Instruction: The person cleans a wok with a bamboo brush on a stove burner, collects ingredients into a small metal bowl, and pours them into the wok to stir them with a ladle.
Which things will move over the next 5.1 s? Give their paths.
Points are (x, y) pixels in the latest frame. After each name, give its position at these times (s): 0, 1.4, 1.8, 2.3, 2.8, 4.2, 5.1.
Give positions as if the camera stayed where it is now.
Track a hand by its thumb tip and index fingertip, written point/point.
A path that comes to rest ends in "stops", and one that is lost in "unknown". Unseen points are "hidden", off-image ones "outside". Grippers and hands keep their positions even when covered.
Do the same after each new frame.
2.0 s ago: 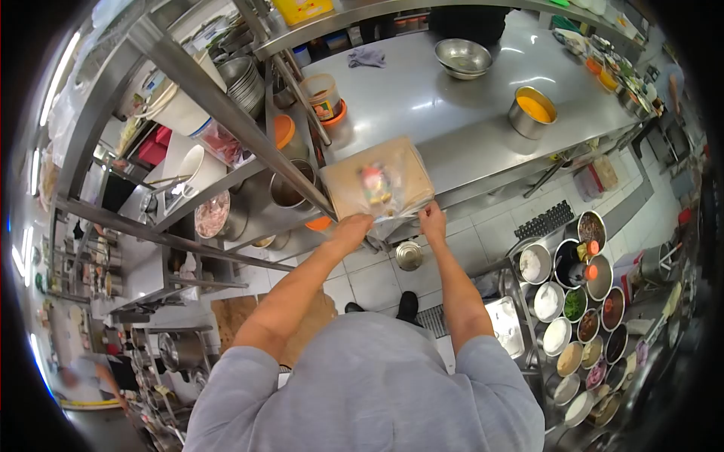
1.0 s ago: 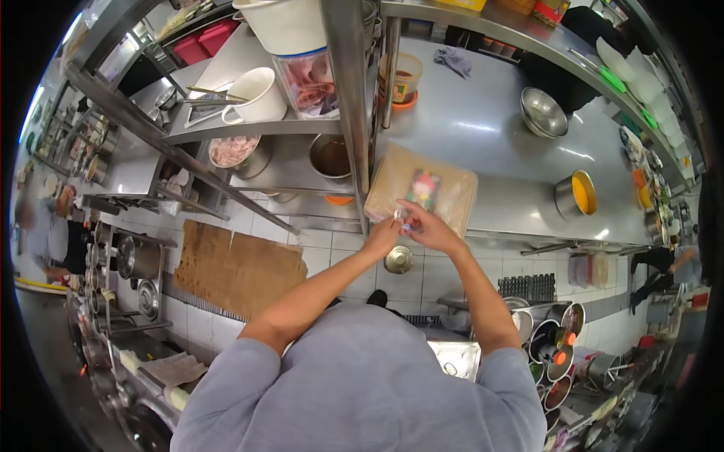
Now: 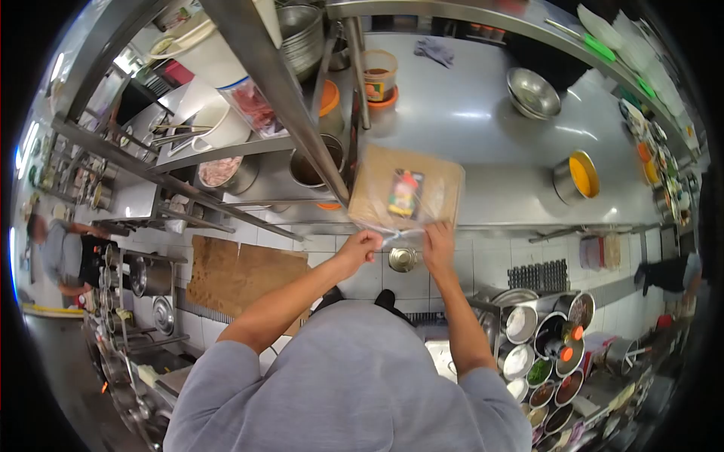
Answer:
plastic-wrapped tan package with label: (407, 192) (177, 269) (134, 272) (135, 248) (137, 225) hidden hidden
left hand: (379, 237)/(378, 239) (158, 291)/(170, 288) (121, 291)/(130, 288) (135, 256)/(140, 263) (135, 228)/(139, 232) (137, 352)/(139, 353) (165, 424)/(170, 417)
right hand: (425, 230)/(424, 225) (193, 281)/(199, 271) (133, 253)/(138, 252) (130, 222)/(125, 213) (132, 219)/(127, 209) (142, 340)/(143, 345) (201, 445)/(201, 442)

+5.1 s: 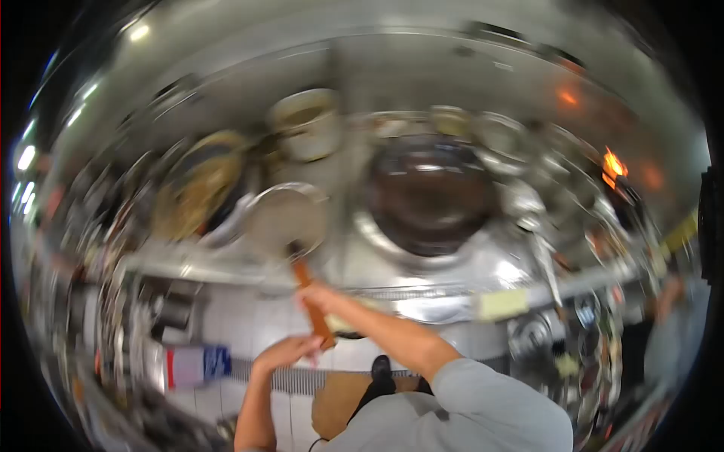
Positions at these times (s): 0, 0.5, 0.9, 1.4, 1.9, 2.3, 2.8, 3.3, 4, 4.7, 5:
mesh strainer with long wooden handle: (286, 225) (540, 147) (591, 177) stops
left hand: (320, 340)/(321, 350) (485, 372)/(484, 364) (523, 348)/(522, 337) (506, 356)/(504, 349) (465, 327)/(473, 314) (458, 290)/(475, 261) (513, 449)/(527, 443) outside outside stops
right hand: (295, 294)/(299, 297) (559, 259)/(556, 249) (602, 226)/(603, 231) (527, 323)/(523, 324) (470, 317)/(470, 313) (470, 388)/(470, 381) outside unknown

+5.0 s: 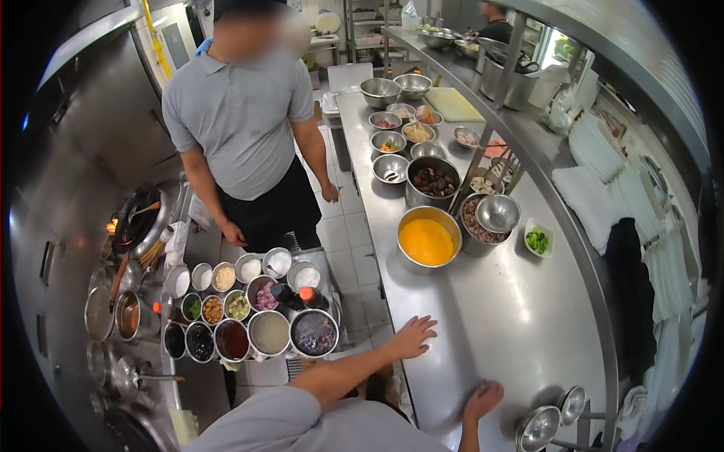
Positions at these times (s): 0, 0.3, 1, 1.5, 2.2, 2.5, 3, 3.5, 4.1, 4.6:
long steel ladle: (145, 377) (145, 377) (145, 377) (145, 377) (145, 377) (145, 377) (145, 377) (148, 381) (126, 385) (101, 369)
left hand: (427, 343)/(435, 332) (392, 403)/(397, 396) (304, 421)/(307, 409) (287, 434)/(293, 425) outside outside outside outside outside outside
right hand: (482, 386)/(493, 380) (435, 334)/(443, 322) (390, 357)/(402, 334) (398, 354)/(406, 334) (394, 351)/(405, 334) (360, 395)/(357, 383) outside (173, 383)/(165, 373) (144, 410)/(148, 408) (108, 390)/(111, 389)

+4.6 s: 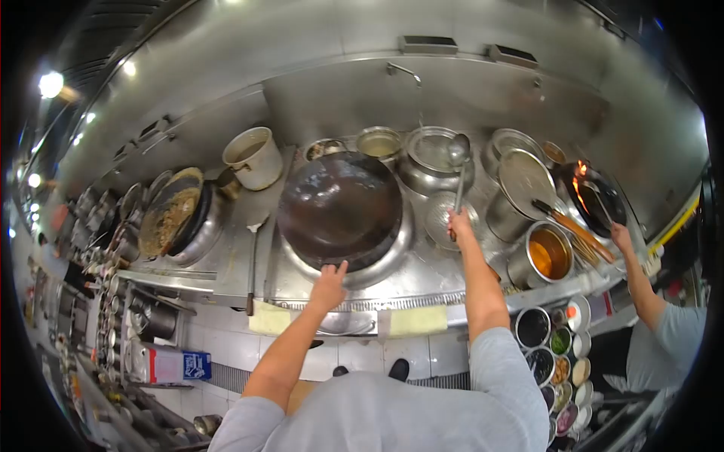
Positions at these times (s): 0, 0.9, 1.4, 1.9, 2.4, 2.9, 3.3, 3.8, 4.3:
long steel ladle: (460, 181) (445, 226) (439, 267) (366, 265) (357, 240) (457, 195) (468, 246) (456, 252) (451, 180)
left hand: (344, 287)/(342, 259) (327, 286)/(329, 262) (328, 290)/(325, 260) (342, 322)/(345, 307) (312, 437)/(292, 429) (395, 418)/(369, 416) (410, 376)/(390, 379) (428, 384)/(409, 384) (407, 393)/(388, 394)
right hand: (449, 205)/(452, 211) (456, 243)/(444, 245) (449, 290)/(440, 290) (384, 304)/(373, 300) (348, 292)/(356, 285) (444, 229)/(448, 231) (457, 291)/(469, 281) (456, 313)/(461, 303) (441, 220)/(449, 215)

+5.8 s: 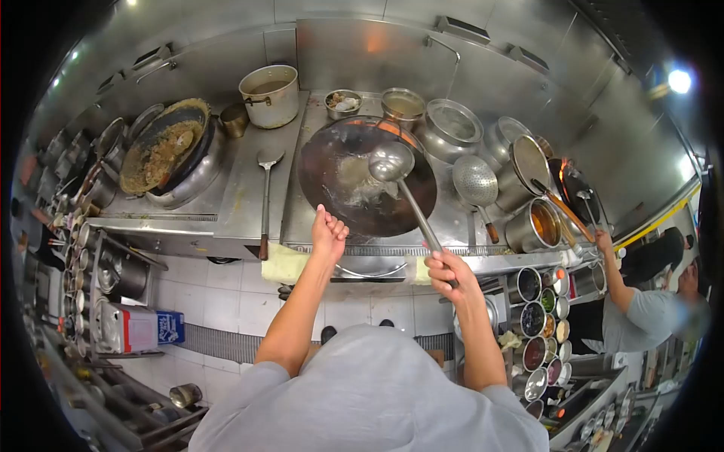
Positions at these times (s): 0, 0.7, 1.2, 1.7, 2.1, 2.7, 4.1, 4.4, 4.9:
long steel ladle: (411, 201) (458, 178) (478, 151) (467, 139) (461, 165) (451, 176) hidden (468, 224) (468, 224)
large dark wok: (368, 177) (403, 152) (392, 149) (365, 155) (366, 152) (372, 157) hidden hidden (373, 154)
left hand: (319, 201)/(328, 215) (411, 99)/(413, 116) (378, 132)/(382, 148) (354, 189)/(363, 198) (354, 188)/(362, 196) (350, 187)/(357, 196) (426, 407)/(427, 407) (422, 416)/(425, 415) (419, 421)/(417, 420)
right hand: (438, 249)/(430, 242) (472, 245)/(478, 227) (484, 187)/(486, 180) (477, 147)/(478, 149) (493, 186)/(485, 184) (434, 234)/(448, 221) (371, 438)/(375, 443) outside outside

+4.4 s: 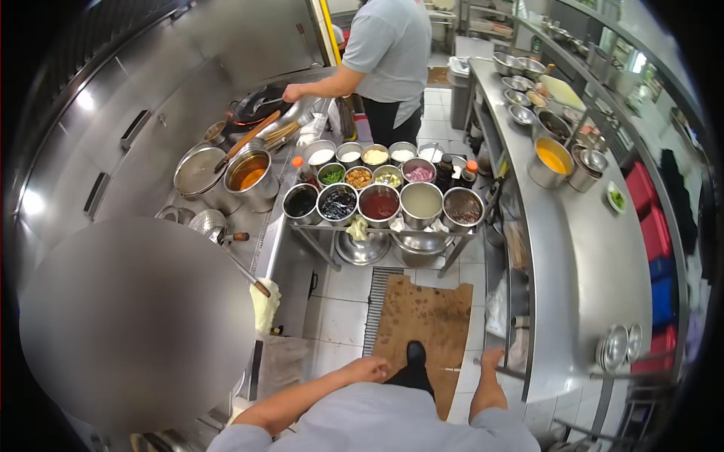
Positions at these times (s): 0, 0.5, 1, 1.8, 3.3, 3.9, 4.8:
large dark wok: hidden (164, 330) (164, 330) (164, 330) (166, 330) (168, 337) (176, 351)
bamboo wok brush: hidden hidden (503, 326) (165, 338) (167, 312) (170, 366) (168, 277)
left hand: (385, 369)/(389, 363) (408, 361)/(409, 360) (395, 354)/(396, 352) (204, 406)/(204, 398) (184, 353)/(186, 359) (171, 376)/(171, 383) (168, 379)/(170, 388)
right hand: (487, 347)/(502, 342) (520, 316)/(520, 325) (485, 326)/(484, 332) (172, 328)/(160, 313) (190, 317)/(175, 299) (179, 358)/(181, 352) (186, 288)/(187, 273)

